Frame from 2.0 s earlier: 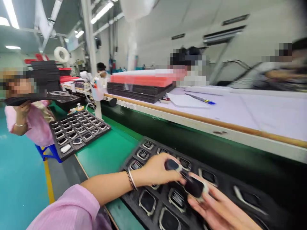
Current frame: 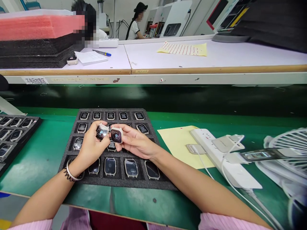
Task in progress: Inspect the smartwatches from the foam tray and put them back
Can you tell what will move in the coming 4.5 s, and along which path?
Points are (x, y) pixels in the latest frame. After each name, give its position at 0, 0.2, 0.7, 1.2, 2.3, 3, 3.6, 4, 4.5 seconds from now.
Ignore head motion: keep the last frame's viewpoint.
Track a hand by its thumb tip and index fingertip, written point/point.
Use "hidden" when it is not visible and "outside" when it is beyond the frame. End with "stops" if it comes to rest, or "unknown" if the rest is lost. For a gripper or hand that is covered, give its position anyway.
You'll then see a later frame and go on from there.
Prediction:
silver smartwatch body: (102, 132) (102, 132) (102, 132) (102, 131) (106, 128) (107, 132) (107, 132) (109, 132) (110, 134)
silver smartwatch body: (117, 135) (116, 136) (117, 136) (117, 135) (120, 128) (120, 131) stops
left hand: (108, 135)/(106, 124) (108, 135)/(106, 125) (108, 135)/(106, 125) (109, 135)/(106, 124) (108, 129)/(105, 118) (109, 133)/(107, 125) (111, 133)/(108, 126) stops
right hand: (121, 138)/(112, 128) (122, 138)/(113, 128) (122, 137)/(113, 127) (123, 137)/(113, 127) (122, 131)/(118, 121) (119, 133)/(116, 125) (119, 134)/(116, 125) (117, 137)/(117, 126) (119, 133)/(118, 127)

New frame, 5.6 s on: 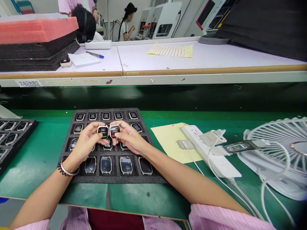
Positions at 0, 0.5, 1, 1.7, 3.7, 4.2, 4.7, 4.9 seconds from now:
silver smartwatch body: (103, 132) hidden hidden (98, 110) hidden hidden (83, 102) (105, 116)
silver smartwatch body: (115, 130) (110, 137) (115, 127) (122, 110) hidden hidden (170, 100) (121, 114)
right hand: (113, 135)/(111, 126) (114, 151)/(105, 128) unknown

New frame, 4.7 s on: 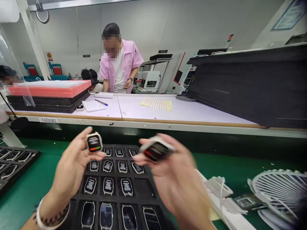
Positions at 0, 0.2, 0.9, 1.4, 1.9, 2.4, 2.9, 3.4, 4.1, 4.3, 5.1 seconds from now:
silver smartwatch body: (94, 142) (109, 153) (111, 154) (113, 157) (113, 157) (109, 139) (110, 78) (112, 55) (105, 159) (105, 163) (105, 167)
silver smartwatch body: (157, 150) (123, 155) (126, 154) (127, 155) (127, 155) (123, 141) (136, 71) (150, 44) (120, 165) (118, 167) (117, 169)
left hand: (82, 137)/(88, 128) (114, 157)/(110, 140) (115, 161)/(113, 144) (115, 159)/(116, 147) (114, 161)/(116, 146) (109, 142)/(111, 129) (117, 90)/(114, 55) (135, 70)/(117, 25) (112, 168)/(109, 151) (112, 168)/(108, 155) (107, 171)/(107, 158)
right hand: (159, 147)/(144, 137) (123, 155)/(119, 144) (125, 163)/(122, 146) (123, 158)/(123, 148) (125, 162)/(123, 148) (125, 133)/(120, 131) (133, 83)/(130, 58) (142, 67)/(137, 28) (119, 170)/(115, 153) (118, 170)/(114, 156) (116, 173)/(114, 159)

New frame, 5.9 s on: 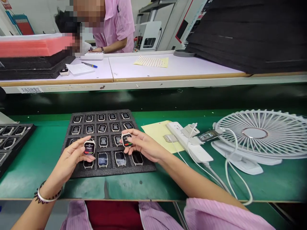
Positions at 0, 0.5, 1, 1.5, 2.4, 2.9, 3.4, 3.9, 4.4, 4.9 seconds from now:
silver smartwatch body: (89, 148) (88, 150) (70, 163) (75, 165) (75, 165) hidden hidden hidden hidden hidden
silver smartwatch body: (127, 140) (127, 139) (136, 136) (134, 139) stops
silver smartwatch body: (88, 163) (88, 163) (88, 163) (88, 163) (89, 132) (91, 131) (93, 133) stops
silver smartwatch body: (103, 159) (103, 159) (103, 159) (103, 159) (104, 159) (103, 135) stops
left hand: (88, 146)/(89, 137) (94, 150)/(91, 140) (73, 167)/(71, 151) (83, 162)/(81, 157) (97, 134)/(93, 126) (98, 132)/(95, 125) (98, 135)/(95, 125) (98, 136)/(97, 128) stops
right hand: (125, 139)/(123, 134) (123, 140)/(122, 133) (135, 144)/(132, 133) (118, 154)/(114, 150) (105, 161)/(101, 158) (104, 136)/(101, 128) (107, 135)/(101, 128) stops

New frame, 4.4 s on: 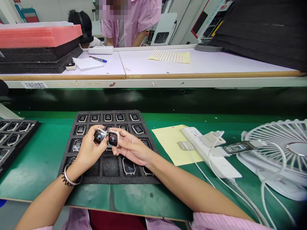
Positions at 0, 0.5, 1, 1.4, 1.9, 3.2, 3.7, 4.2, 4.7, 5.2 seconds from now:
silver smartwatch body: (100, 136) (99, 136) (101, 136) (100, 137) (100, 136) (105, 136) (105, 137) (105, 136) (107, 138) (108, 139)
right hand: (118, 142)/(110, 131) (118, 141)/(111, 131) (118, 143)/(111, 131) (118, 142)/(111, 132) (118, 142)/(111, 131) (115, 139)/(113, 130) (115, 140)/(112, 131) (115, 141)/(113, 130) (118, 132)/(115, 132) (116, 139)/(115, 132)

